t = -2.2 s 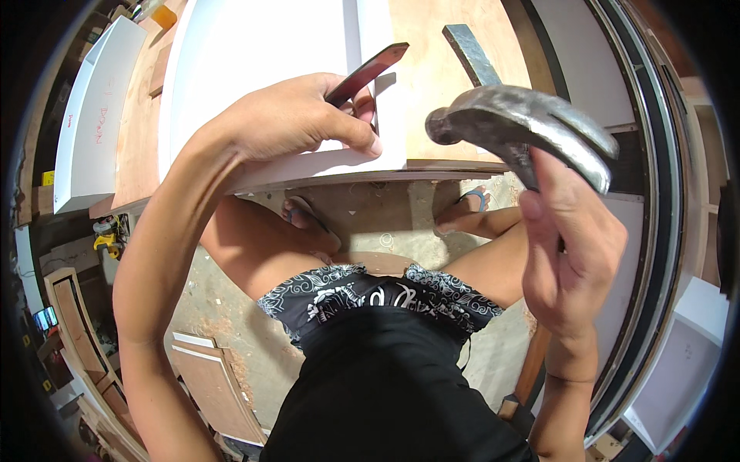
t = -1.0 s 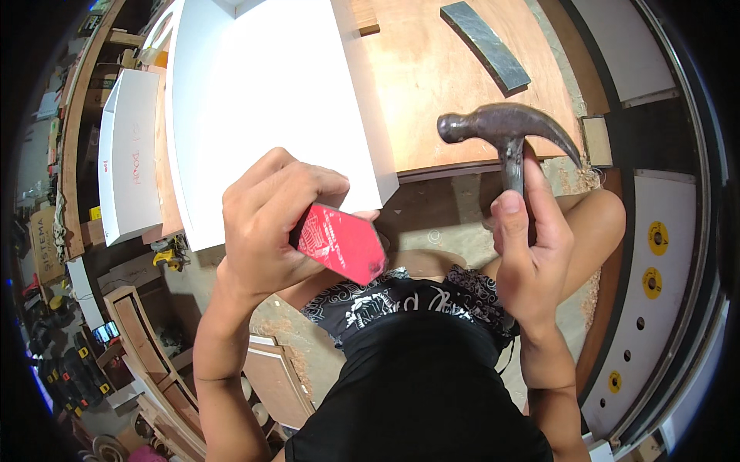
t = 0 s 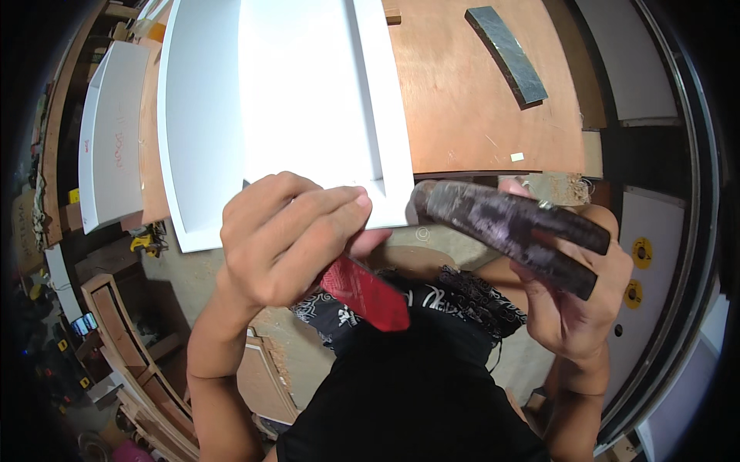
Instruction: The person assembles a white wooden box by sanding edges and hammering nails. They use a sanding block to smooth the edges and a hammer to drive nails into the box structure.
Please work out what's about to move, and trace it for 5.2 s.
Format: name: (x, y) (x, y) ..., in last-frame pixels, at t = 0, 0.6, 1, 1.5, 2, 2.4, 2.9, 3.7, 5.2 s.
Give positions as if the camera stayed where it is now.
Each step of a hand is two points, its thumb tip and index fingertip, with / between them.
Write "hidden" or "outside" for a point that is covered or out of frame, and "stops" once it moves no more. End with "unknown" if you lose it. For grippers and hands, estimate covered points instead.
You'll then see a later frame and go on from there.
steel claw hammer: (532, 248) (503, 214) (531, 188) (518, 155) (493, 130) (506, 117) stops
red and steel plane blade: (345, 281) (353, 268) (310, 243) (202, 242) (349, 320) (427, 330) outside outside (373, 204)
left hand: (379, 222)/(357, 201) (367, 218)/(327, 221) (293, 228)/(306, 197) (209, 244)/(208, 218) (333, 313)/(334, 296) (409, 352)/(420, 317) (432, 232)/(420, 207) (424, 191)/(448, 140) (400, 171)/(443, 144)
right hand: (511, 264)/(505, 229) (510, 254)/(483, 219) (521, 226)/(507, 185) (507, 154)/(504, 114) (456, 117)/(460, 103) (440, 329)/(438, 312) unknown

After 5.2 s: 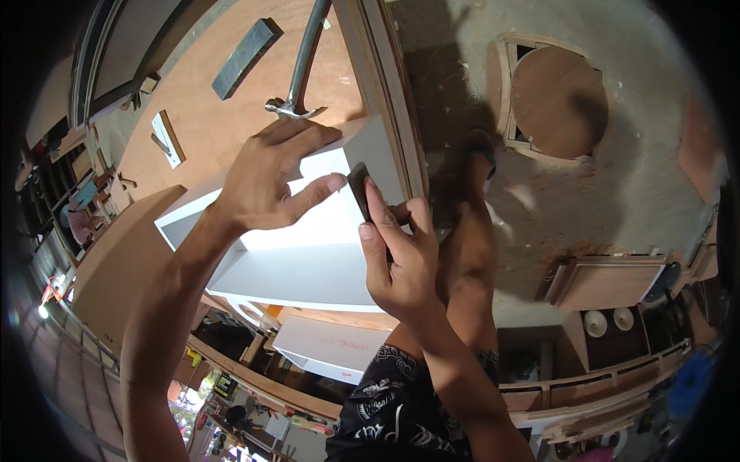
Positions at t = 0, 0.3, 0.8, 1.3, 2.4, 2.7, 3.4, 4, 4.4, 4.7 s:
red and steel plane blade: (365, 201) (364, 201) (372, 210) (368, 232) (361, 206) (361, 203) (357, 200) (356, 200) (356, 194) (353, 185)
left hand: (340, 184)/(330, 136) (352, 222)/(328, 137) (354, 211)/(320, 138) (341, 163)/(319, 136) (352, 209)/(334, 137) (341, 199)/(334, 138) (354, 203)/(332, 138) (350, 199)/(333, 140) (348, 190)/(334, 139) (347, 191)/(332, 139)
right hand: (364, 226)/(366, 184) (364, 228)/(365, 186) (370, 236)/(376, 194) (365, 258)/(368, 216) (354, 242)/(360, 195) (353, 238)/(358, 189) (351, 236)/(354, 190) (353, 236)/(355, 188) (350, 231)/(354, 183) (353, 222)/(354, 174)

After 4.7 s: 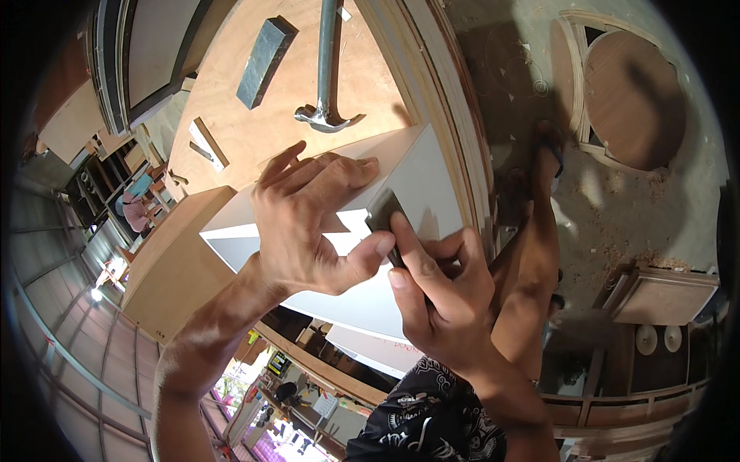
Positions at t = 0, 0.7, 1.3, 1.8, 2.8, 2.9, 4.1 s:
red and steel plane blade: (393, 233) (398, 241) (394, 233) (477, 218) (393, 254) (392, 252) (437, 219)
left hand: (386, 239)/(366, 171) (388, 245)/(368, 174) (389, 238)/(367, 174) (373, 221)/(359, 173) (398, 284)/(377, 167) (398, 283)/(377, 167) (364, 183)/(378, 185)
right hand: (393, 275)/(394, 222) (390, 276)/(391, 227) (400, 269)/(396, 218) (465, 236)/(476, 179) (390, 287)/(391, 229) (390, 286)/(391, 228) (422, 241)/(447, 172)

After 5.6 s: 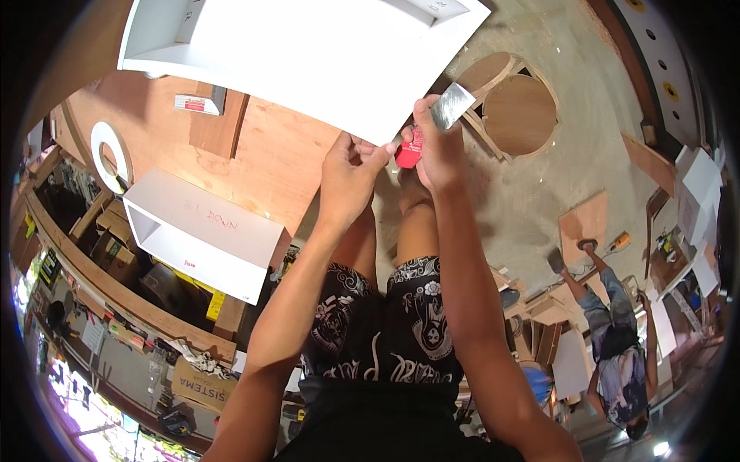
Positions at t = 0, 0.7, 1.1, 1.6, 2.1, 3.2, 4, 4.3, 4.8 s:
red and steel plane blade: (432, 125) (487, 219) (504, 227) (424, 120) (416, 78) outside (141, 24) (154, 10) outside
white wooden drawer box: (310, 40) (262, 33) (249, 27) (253, 23) (259, 25) (278, 48) (269, 24) (290, 23) (277, 10)
left hand: (391, 143)/(380, 143) (354, 117)/(362, 121) (357, 122)/(355, 134) (356, 145)/(348, 159) (163, 11)/(156, 9) (380, 200)/(376, 197) (406, 96)/(414, 103) (398, 89)/(403, 94) (386, 224)/(389, 218)
right hand: (417, 97)/(415, 101) (472, 213)/(473, 223) (493, 220)/(493, 234) (404, 68)/(441, 77) (380, 71)/(414, 81) outside (138, 12)/(124, 30) (155, 1)/(138, 13) outside

